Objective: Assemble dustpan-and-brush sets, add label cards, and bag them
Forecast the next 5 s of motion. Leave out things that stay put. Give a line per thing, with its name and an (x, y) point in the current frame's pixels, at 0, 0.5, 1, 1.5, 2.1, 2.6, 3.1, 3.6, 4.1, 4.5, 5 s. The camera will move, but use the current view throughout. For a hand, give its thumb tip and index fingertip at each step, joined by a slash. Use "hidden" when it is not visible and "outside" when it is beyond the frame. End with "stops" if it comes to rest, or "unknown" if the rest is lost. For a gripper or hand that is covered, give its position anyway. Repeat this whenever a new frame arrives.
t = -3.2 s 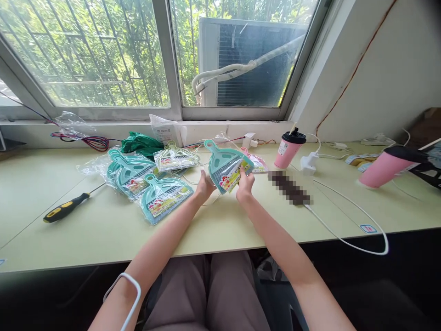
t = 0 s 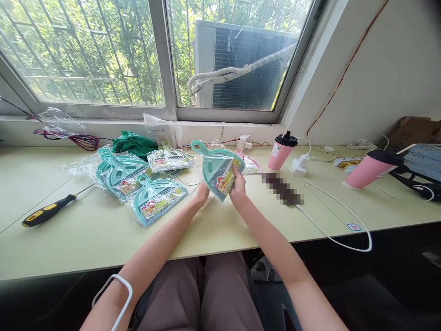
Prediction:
bagged teal dustpan-and-brush set: (220, 171) (236, 165) (239, 165) (226, 170) (226, 171) (223, 171) (195, 162) (200, 163) (200, 165) (203, 170) (205, 172)
right hand: (233, 165)/(231, 168) (248, 164)/(245, 167) (252, 165)/(249, 169) (240, 166)/(238, 170) (241, 168)/(238, 171) (236, 170)/(234, 171) (232, 170)/(231, 168) (228, 167)/(232, 151) (224, 168)/(225, 164) (223, 168)/(224, 168) (224, 170)/(226, 170)

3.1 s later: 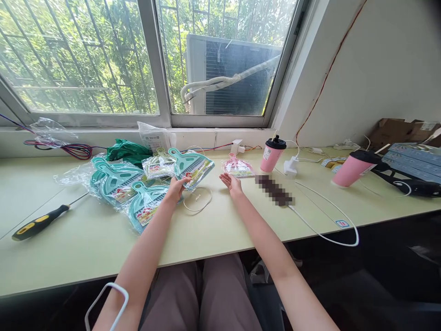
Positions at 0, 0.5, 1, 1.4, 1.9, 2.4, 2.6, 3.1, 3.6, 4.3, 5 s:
bagged teal dustpan-and-brush set: (191, 168) (196, 169) (195, 171) (198, 176) (201, 178) (202, 177) (203, 182) (210, 169) (207, 171) (206, 167) (211, 166)
left hand: (194, 180)/(189, 176) (189, 182)/(186, 178) (189, 182)/(187, 178) (192, 185)/(190, 181) (199, 189)/(196, 182) (198, 189)/(195, 182) (199, 192)/(197, 184) (205, 183)/(188, 166) (190, 171)/(185, 167) (199, 178)/(196, 173) (201, 175)/(200, 171)
right hand: (227, 175)/(226, 173) (222, 172)/(226, 157) (218, 173)/(219, 170) (217, 173)/(219, 173) (219, 175)/(221, 175) (218, 178)/(222, 166) (217, 184)/(215, 183) (222, 177)/(223, 175) (221, 178)/(221, 175) (223, 171)/(221, 170) (220, 173)/(219, 175)

